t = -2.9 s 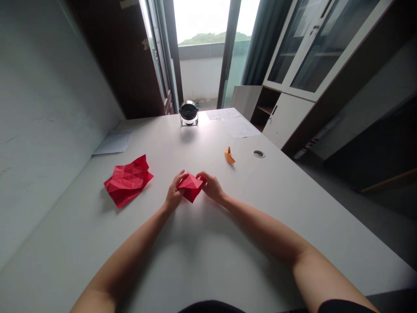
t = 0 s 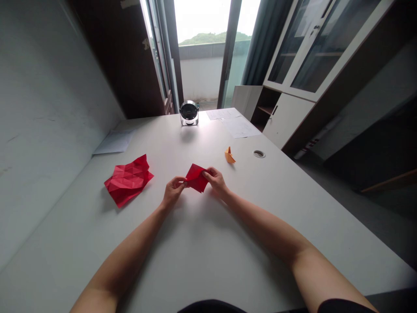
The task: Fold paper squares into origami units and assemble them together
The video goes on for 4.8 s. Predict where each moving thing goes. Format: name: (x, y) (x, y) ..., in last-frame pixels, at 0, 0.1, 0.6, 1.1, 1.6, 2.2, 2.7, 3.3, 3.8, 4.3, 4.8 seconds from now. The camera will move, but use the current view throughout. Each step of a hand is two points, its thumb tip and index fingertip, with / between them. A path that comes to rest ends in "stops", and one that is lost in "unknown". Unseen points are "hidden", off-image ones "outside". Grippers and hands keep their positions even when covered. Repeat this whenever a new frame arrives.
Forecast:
small folded red origami paper: (197, 177) (198, 177) (194, 181) (196, 185) (194, 195) (192, 194) (193, 192) (196, 190) (189, 181) stops
left hand: (187, 183)/(187, 181) (188, 184)/(188, 181) (186, 182)/(183, 179) (190, 185)/(192, 183) (189, 184)/(190, 187) (187, 183)/(188, 188) (186, 182)/(186, 187) (189, 184)/(189, 186) (181, 178)/(182, 180) (186, 182)/(185, 181) (183, 179)/(184, 177)
right hand: (204, 172)/(206, 175) (205, 171)/(207, 174) (200, 177)/(204, 179) (199, 179)/(199, 174) (194, 185)/(196, 187) (195, 183)/(198, 188) (199, 178)/(201, 184) (196, 182)/(196, 184) (195, 189)/(193, 186) (198, 180)/(197, 180) (198, 179)/(194, 177)

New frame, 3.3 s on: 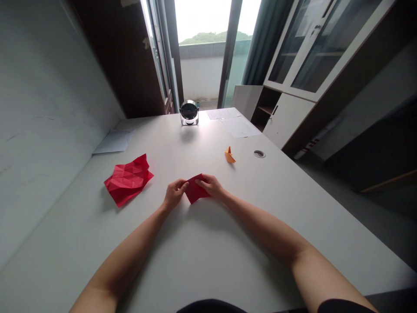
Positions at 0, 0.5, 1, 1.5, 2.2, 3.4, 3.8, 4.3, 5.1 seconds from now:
small folded red origami paper: (195, 190) (189, 181) (193, 179) (191, 179) (191, 176) (193, 175) (192, 174) (192, 178) (190, 185)
left hand: (189, 184)/(189, 186) (181, 178)/(181, 180) (186, 181)/(185, 181) (183, 179)/(184, 177) (187, 183)/(185, 175) (185, 182)/(187, 178) (185, 181)/(186, 181) (188, 183)/(186, 175) (190, 184)/(192, 181)
right hand: (196, 181)/(196, 184) (195, 189)/(193, 185) (198, 180)/(197, 179) (198, 179)/(194, 177) (201, 175)/(200, 175) (200, 179)/(198, 176) (199, 178)/(198, 177) (198, 178)/(202, 180) (195, 183)/(198, 185)

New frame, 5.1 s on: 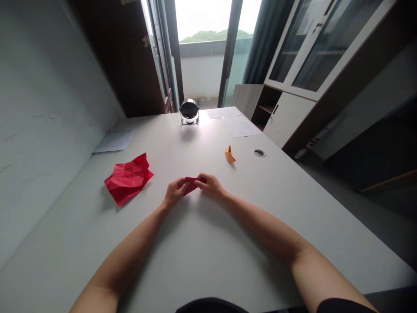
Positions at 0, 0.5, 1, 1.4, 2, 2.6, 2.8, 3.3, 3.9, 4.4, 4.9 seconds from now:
small folded red origami paper: (190, 184) (189, 189) (189, 191) (187, 187) (192, 181) (193, 181) (194, 181) (196, 184) (193, 187) (196, 191) (196, 192)

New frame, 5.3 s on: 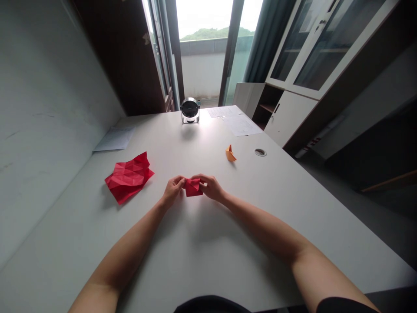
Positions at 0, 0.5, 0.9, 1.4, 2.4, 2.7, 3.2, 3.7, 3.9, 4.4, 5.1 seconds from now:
small folded red origami paper: (194, 187) (192, 185) (190, 185) (190, 185) (193, 175) (192, 178) (193, 179) (193, 184) stops
left hand: (187, 179)/(188, 184) (188, 180)/(189, 181) (185, 177)/(185, 181) (185, 176)/(185, 176) (188, 180)/(187, 178) (187, 180)/(186, 180) (187, 180)/(187, 175) (188, 182)/(190, 178) (188, 182)/(190, 179) (188, 181)/(190, 182) (187, 181)/(189, 185)
right hand: (198, 184)/(192, 182) (196, 185)/(194, 184) (196, 185)/(194, 183) (196, 184)/(196, 182) (200, 177)/(199, 175) (198, 177)/(198, 178) (199, 176)/(197, 172) (197, 178)/(193, 177) stops

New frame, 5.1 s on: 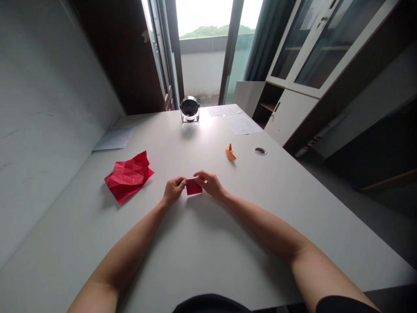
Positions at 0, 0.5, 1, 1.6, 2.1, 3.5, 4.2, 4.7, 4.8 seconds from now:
small folded red origami paper: (194, 186) (191, 178) (192, 179) (192, 178) (191, 178) (189, 184) (194, 181) stops
left hand: (187, 180)/(188, 184) (183, 177)/(184, 179) (186, 180)/(187, 176) (190, 184)/(191, 175) (189, 182)/(190, 175) (188, 180)/(188, 182) stops
right hand: (196, 180)/(194, 178) (197, 178)/(196, 177) (195, 181)/(195, 183) (196, 179)/(195, 179) (195, 181)/(196, 178) (195, 180)/(201, 184) stops

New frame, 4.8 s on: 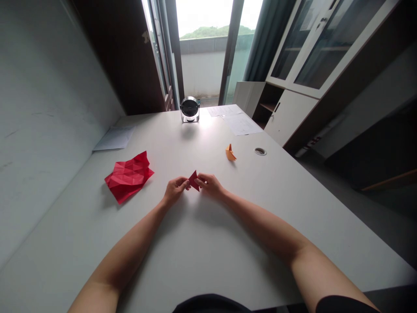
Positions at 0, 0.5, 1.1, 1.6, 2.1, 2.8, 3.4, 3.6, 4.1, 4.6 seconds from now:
right hand: (196, 181)/(200, 185) (194, 182)/(198, 186) (195, 181)/(200, 186) (197, 179)/(200, 186) (199, 181)/(196, 181) (198, 180)/(196, 183) (198, 179)/(196, 182) (199, 179)/(196, 182) (195, 182)/(194, 178) (196, 182)/(196, 181)

